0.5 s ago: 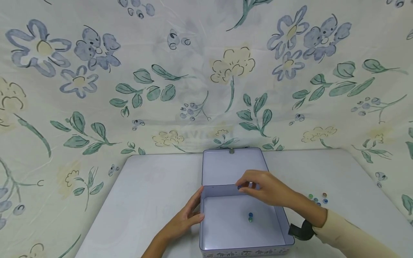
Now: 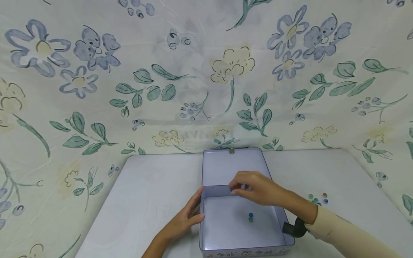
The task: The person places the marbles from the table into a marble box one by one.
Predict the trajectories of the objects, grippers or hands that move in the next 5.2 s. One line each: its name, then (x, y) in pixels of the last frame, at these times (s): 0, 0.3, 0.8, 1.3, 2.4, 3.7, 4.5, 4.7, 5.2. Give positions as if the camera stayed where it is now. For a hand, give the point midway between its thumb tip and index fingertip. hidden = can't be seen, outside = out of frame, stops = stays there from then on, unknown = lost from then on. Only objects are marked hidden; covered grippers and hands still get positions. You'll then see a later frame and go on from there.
blue glass marble: (231, 190) (227, 190) (225, 189) (218, 193) (216, 203) hidden hidden hidden hidden
right hand: (220, 191) (215, 194) (212, 194) (210, 200) (208, 206) (214, 213) stops

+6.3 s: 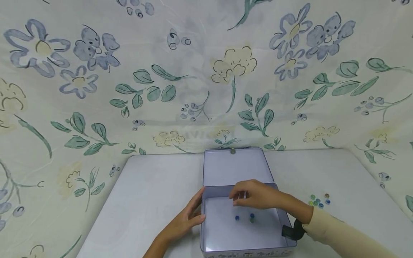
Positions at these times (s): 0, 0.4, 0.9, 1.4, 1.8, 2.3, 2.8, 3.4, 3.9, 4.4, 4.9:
right hand: (221, 201) (232, 197) (260, 187) (292, 182) (305, 180) (315, 193) (313, 194) stops

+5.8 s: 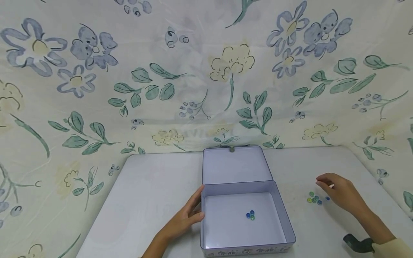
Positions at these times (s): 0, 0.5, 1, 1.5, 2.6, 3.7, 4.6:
reddish-brown glass marble: (318, 181) (308, 177) (303, 177) (296, 178) (275, 177) (245, 183) (231, 188)
right hand: (305, 181) (296, 177) (291, 178) (284, 179) (264, 178) (234, 184) (220, 189)

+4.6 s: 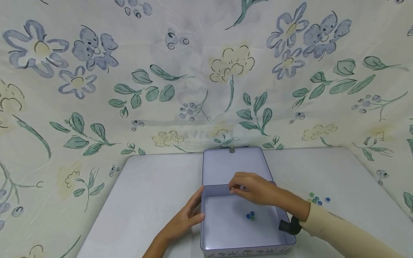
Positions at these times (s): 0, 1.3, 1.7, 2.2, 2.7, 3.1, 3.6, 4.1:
reddish-brown glass marble: (231, 190) (219, 201) (220, 204) (221, 208) hidden hidden hidden hidden
right hand: (220, 191) (207, 202) (209, 205) (210, 208) (213, 211) stops

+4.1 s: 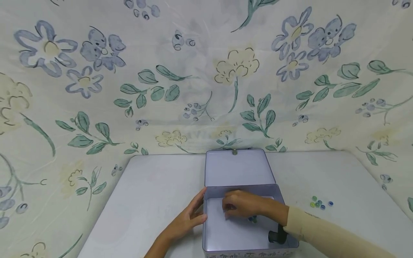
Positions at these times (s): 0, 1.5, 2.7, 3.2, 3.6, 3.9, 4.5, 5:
right hand: (214, 212) (263, 190) (318, 192) (318, 198) stops

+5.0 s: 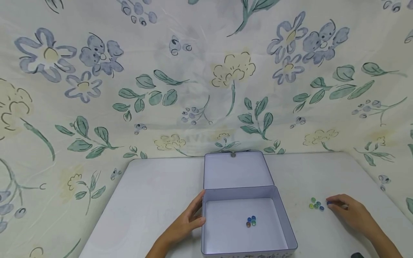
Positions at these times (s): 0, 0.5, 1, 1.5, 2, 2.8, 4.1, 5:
dark blue glass marble: (329, 203) (330, 200) (329, 201) (331, 199) (324, 191) (313, 185) (285, 179) (251, 182)
right hand: (315, 201) (315, 198) (315, 198) (317, 197) (310, 190) (299, 184) (272, 179) (240, 182)

